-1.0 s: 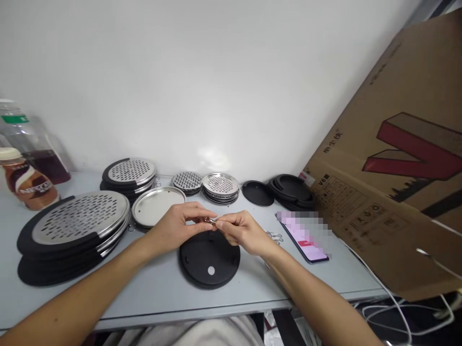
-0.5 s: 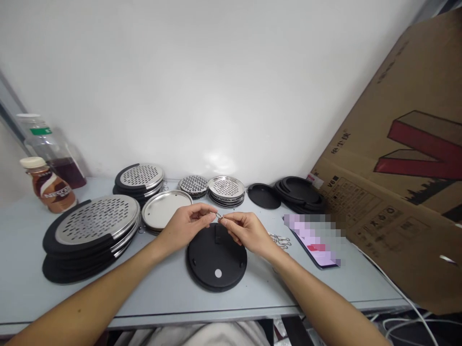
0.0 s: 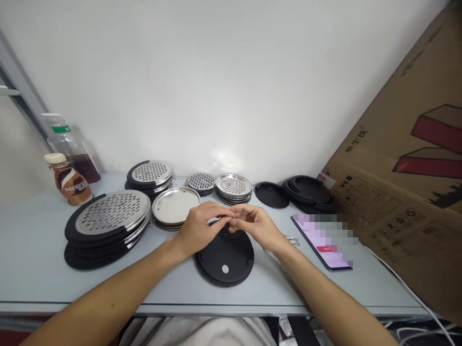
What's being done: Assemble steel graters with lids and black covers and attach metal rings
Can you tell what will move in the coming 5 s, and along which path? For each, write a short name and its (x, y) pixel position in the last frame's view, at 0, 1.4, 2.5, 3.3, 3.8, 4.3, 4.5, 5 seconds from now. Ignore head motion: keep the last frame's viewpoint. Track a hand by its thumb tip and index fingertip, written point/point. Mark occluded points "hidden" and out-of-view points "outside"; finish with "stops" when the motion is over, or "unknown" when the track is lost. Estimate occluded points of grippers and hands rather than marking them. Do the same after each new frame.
assembled steel grater with black cover: (224, 257) (224, 257) (224, 257) (234, 251) (242, 216) (233, 230) (220, 224) (153, 167)
metal ring hook: (231, 218) (225, 219) (228, 220) (239, 218) (260, 211) hidden hidden hidden
left hand: (228, 218)/(235, 216) (218, 221)/(227, 220) (220, 226)/(230, 225) (231, 260)/(241, 230) (227, 236)/(242, 221) (219, 205)/(222, 197) (208, 188)/(211, 185) (151, 147)/(151, 149)
right hand: (232, 221)/(228, 211) (234, 223)/(227, 224) (235, 224)/(230, 225) (245, 219)/(240, 219) (265, 210)/(262, 209) (270, 211)/(266, 210) (252, 208)/(244, 207) (237, 222)/(229, 220)

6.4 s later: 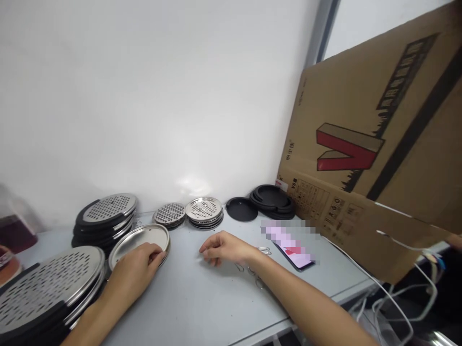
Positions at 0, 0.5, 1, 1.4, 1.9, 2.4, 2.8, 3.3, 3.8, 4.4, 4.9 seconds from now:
shallow round steel tray: (140, 245) (139, 246) (142, 247) (204, 277) (200, 287) stops
toothed steel grater disc: (170, 212) (170, 212) (170, 212) (170, 212) (170, 212) (174, 210) (173, 207) (198, 256) (204, 292) (203, 287) (207, 288)
left hand: (162, 252)/(161, 258) (157, 245)/(156, 254) (148, 250)/(151, 254) (210, 304)/(209, 316) (213, 296)/(211, 292) (185, 218)/(172, 208) (180, 215)/(169, 199) (200, 276)/(202, 245) (204, 332)/(217, 270) (202, 317)/(211, 274) (203, 318)/(215, 264)
right hand: (203, 258)/(200, 254) (202, 262)/(198, 258) (203, 259)/(199, 257) (221, 224)/(220, 225) (216, 240)/(213, 240) (214, 240)/(211, 239) (215, 240)/(211, 238) (221, 233)/(217, 234) (219, 237)/(216, 237) (216, 240)/(213, 240) (215, 249)/(209, 248)

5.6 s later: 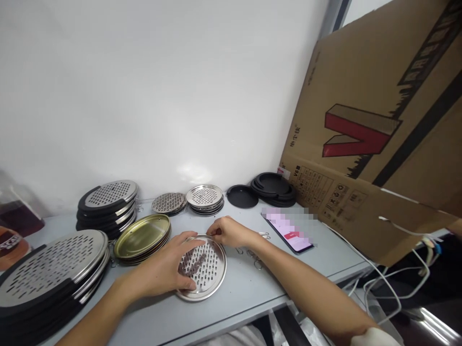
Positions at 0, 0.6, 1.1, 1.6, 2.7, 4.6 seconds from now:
perforated steel lid: (204, 195) (204, 195) (204, 195) (207, 194) (204, 201) (201, 260)
left hand: (190, 286)/(204, 243) (196, 273)/(204, 237) (201, 204)/(201, 207) (204, 205)/(206, 209) (206, 193)/(208, 195) (174, 276)/(173, 248)
right hand: (218, 239)/(209, 243) (215, 239)/(206, 240) (206, 240)/(206, 235) (201, 325)/(199, 258) unknown

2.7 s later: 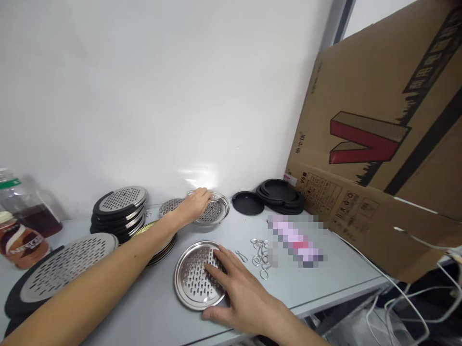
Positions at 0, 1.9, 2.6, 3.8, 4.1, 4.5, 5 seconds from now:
perforated steel lid: (209, 208) (205, 267) (201, 273) stops
left hand: (211, 200)/(213, 201) (179, 282)/(179, 254) (185, 310)/(183, 258) (183, 296)/(186, 258) (184, 295)/(190, 262) stops

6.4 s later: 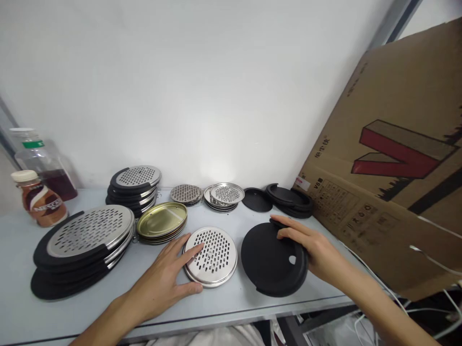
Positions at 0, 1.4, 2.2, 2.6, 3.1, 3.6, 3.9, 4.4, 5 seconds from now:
perforated steel lid: (211, 255) (212, 251) (216, 252) (217, 252) (216, 247) hidden hidden hidden hidden
round black plastic cover: (274, 259) (227, 252) (224, 254) (223, 255) (224, 252) (218, 246) (211, 259) (213, 264) (213, 264)
small metal wire clip: (256, 241) (256, 241) (256, 241) (256, 241) (256, 241) (256, 241) (256, 241) (255, 237) (241, 224)
left hand: (195, 282)/(201, 244) (197, 275)/(201, 241) (199, 271)/(197, 231) (202, 272)/(199, 233) (195, 275)/(195, 231) (192, 272)/(202, 239) (193, 288)/(202, 243) (191, 292)/(203, 246) (193, 295)/(203, 247)
right hand: (294, 244)/(278, 241) (243, 279)/(233, 225) (248, 275)/(237, 223) (245, 277)/(234, 225) (225, 290)/(223, 241) (240, 238)/(235, 237) (231, 251)/(239, 267) (263, 236)/(250, 231) (244, 229)/(238, 228)

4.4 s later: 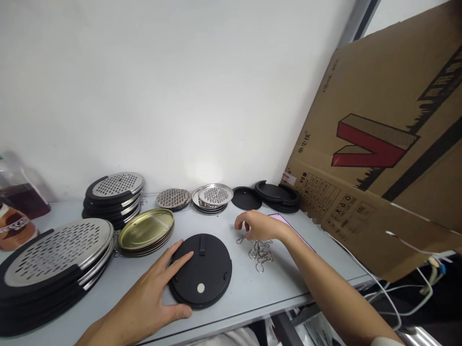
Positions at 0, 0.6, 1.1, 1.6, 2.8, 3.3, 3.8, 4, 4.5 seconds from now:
small metal wire clip: (240, 238) (227, 227) (202, 230) (203, 234) (200, 226) stops
metal ring hook: hidden hidden hidden hidden hidden hidden (249, 250) (252, 241) (241, 243)
left hand: (180, 303)/(190, 252) (181, 307)/(190, 253) (201, 232)/(205, 228) (199, 234)/(205, 232) (193, 229)/(200, 226) (192, 230)/(200, 229) (192, 227)/(200, 227) (193, 229)/(201, 229) (193, 231)/(202, 230)
right hand: (252, 236)/(238, 232) (232, 230)/(227, 229) (208, 231)/(204, 222) (211, 234)/(203, 233) (231, 221)/(225, 217) (256, 251)/(246, 243) (258, 252)/(244, 250) (260, 244)/(250, 241) (256, 249)/(242, 249)

